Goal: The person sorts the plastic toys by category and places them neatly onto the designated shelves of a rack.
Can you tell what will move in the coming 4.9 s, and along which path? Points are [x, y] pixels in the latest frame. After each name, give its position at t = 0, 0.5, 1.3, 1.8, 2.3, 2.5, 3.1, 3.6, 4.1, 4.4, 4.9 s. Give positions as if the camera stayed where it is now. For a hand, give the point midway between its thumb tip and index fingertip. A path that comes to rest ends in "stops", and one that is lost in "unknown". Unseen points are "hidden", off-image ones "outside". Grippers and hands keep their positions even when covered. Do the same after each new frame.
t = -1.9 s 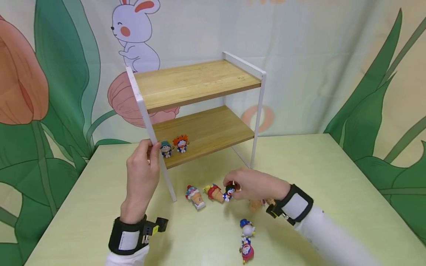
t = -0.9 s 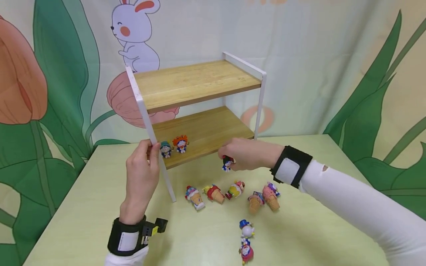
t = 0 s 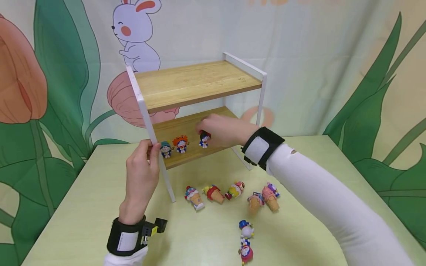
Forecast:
cat figurine with black and red hat: [204, 139] [198, 139] [194, 139] stops
right hand: [201, 138] [196, 139] [190, 139] [190, 138] [189, 137] [190, 137] [197, 134] [210, 135] [229, 154] [241, 160] [252, 166]

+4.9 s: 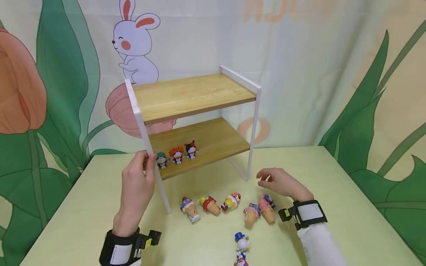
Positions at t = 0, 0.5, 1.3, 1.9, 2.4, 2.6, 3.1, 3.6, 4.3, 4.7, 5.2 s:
cat figurine with purple hat: [270, 200] [270, 200] [272, 202] [273, 202] [275, 203] [276, 202] [277, 195] [276, 187] [269, 171] [251, 156] [225, 144]
right hand: [248, 176] [254, 184] [253, 188] [257, 188] [256, 192] [258, 192] [261, 186] [261, 180] [256, 167] [239, 154] [217, 142]

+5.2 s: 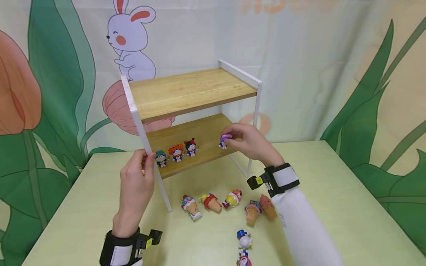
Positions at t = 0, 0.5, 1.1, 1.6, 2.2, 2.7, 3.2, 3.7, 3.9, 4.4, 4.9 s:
cat figurine with purple hat: [225, 141] [209, 142] [204, 143] stops
right hand: [217, 140] [203, 139] [198, 140] [198, 140] [198, 140] [197, 137] [203, 133] [218, 145] [223, 152] [229, 171] [228, 203]

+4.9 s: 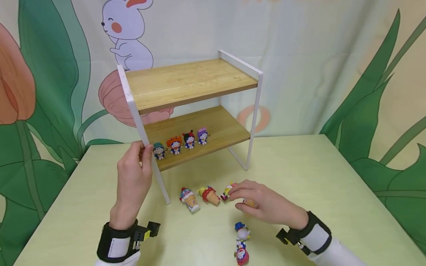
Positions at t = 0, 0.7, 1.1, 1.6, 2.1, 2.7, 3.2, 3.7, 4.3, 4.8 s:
cat figurine with pink hat: [242, 254] [242, 254] [241, 256] [242, 255] [242, 252] [246, 220] [235, 187] [228, 150] [229, 130] [226, 127]
right hand: [226, 196] [224, 238] [229, 245] [231, 244] [235, 242] [234, 216] [222, 184] [218, 150] [220, 129] [217, 126]

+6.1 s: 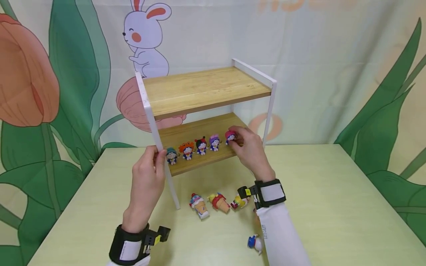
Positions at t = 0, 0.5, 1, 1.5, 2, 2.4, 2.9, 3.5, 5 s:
right hand: [223, 136] [221, 136] [220, 136] [220, 136] [220, 136] [220, 135] [219, 135] [226, 139] [235, 164]

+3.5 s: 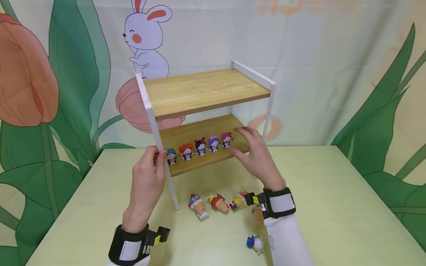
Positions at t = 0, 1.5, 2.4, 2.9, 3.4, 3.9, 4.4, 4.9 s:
right hand: [225, 139] [234, 165] [232, 180] [234, 200] [252, 223] [248, 233] stops

